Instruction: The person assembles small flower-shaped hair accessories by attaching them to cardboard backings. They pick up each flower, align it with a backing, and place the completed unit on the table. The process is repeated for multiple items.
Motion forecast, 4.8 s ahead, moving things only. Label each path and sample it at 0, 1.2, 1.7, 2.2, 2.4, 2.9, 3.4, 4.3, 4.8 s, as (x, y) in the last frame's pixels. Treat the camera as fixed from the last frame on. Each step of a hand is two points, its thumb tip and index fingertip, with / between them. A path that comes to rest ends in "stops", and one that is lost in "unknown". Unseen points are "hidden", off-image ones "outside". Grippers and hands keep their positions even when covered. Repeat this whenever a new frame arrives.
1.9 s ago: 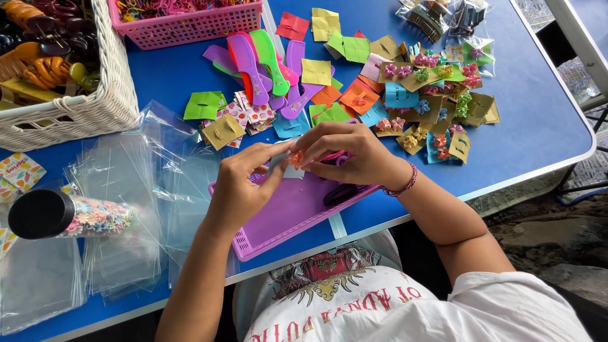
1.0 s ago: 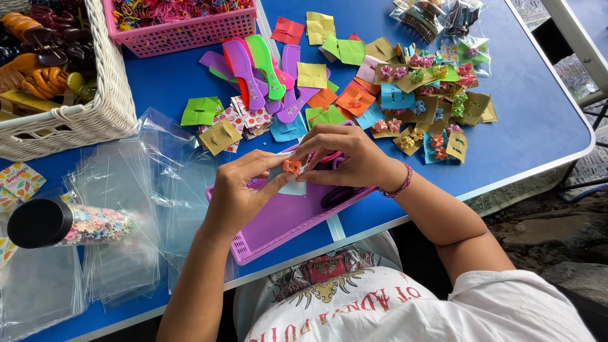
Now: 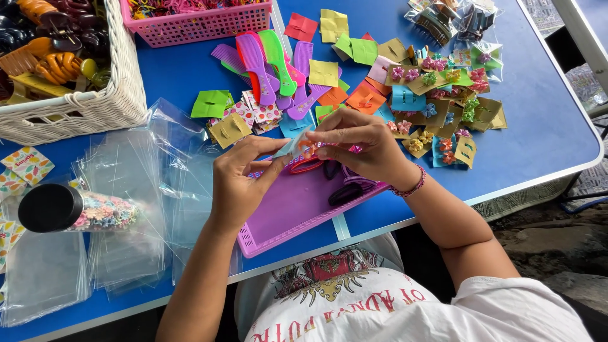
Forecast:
light blue backing card: (292, 145) (310, 117) (315, 114) (314, 111) (312, 113) (320, 112) (321, 111) (326, 110) (325, 109)
orange flower hair clip: (310, 149) (329, 120) (327, 122) (329, 117) (325, 121) (328, 125) (335, 125) (332, 121) (328, 121)
left hand: (292, 158)/(288, 143) (313, 129)/(311, 120) (310, 121)/(311, 114) (307, 122)/(314, 110) (306, 123)/(313, 111) (313, 119)/(319, 110) (319, 114)/(321, 105) (322, 116)/(326, 102) (323, 116)/(327, 107)
right hand: (318, 149)/(308, 134) (336, 130)/(337, 108) (332, 131)/(333, 110) (332, 126)/(335, 106) (331, 129)/(332, 109) (331, 133)/(333, 113) (342, 132)/(344, 110) (333, 130)/(336, 109) (332, 128)/(332, 112)

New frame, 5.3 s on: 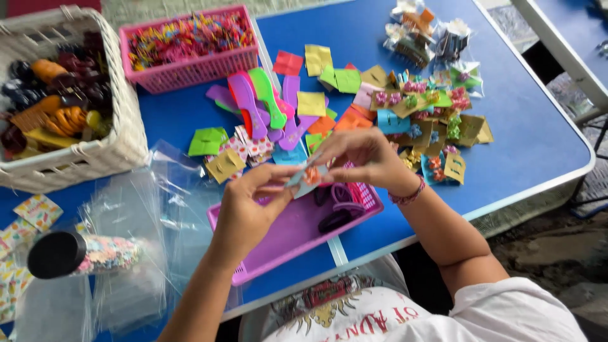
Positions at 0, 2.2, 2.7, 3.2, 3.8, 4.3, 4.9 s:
light blue backing card: (306, 179) (413, 110) stops
orange flower hair clip: (312, 177) (414, 109) stops
purple plastic basket: (293, 220) (293, 220) (293, 220) (293, 220) (289, 209) (292, 204) (300, 216)
red hair tie: (299, 191) (299, 191) (299, 191) hidden hidden (284, 185) (256, 193)
right hand: (316, 181)/(312, 163) (290, 203)/(284, 205) (289, 209)/(284, 209) (303, 223)/(276, 209) (309, 200)/(290, 198) (329, 207)/(299, 192) (319, 116)/(314, 106)

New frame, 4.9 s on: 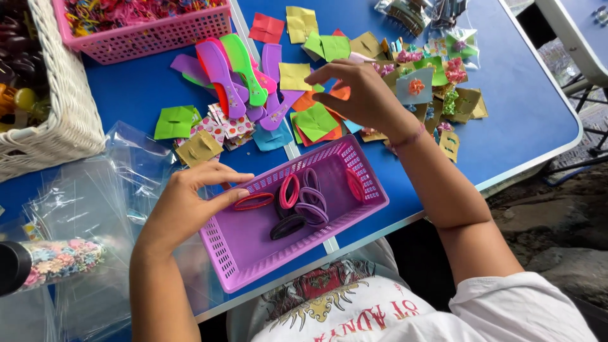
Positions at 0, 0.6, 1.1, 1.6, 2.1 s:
purple plastic basket: (291, 210) (289, 215) (294, 220) (300, 198) (291, 190)
green backing card: (315, 122) (322, 100) (333, 88) stops
left hand: (245, 194)/(253, 179) (243, 197)/(249, 182) (250, 199)/(255, 185) (250, 174)/(254, 160) (241, 167)/(235, 155)
right hand: (310, 100)/(304, 88) (313, 108)/(304, 95) (292, 117)/(276, 102) (291, 116)/(281, 109) (320, 141)/(310, 134)

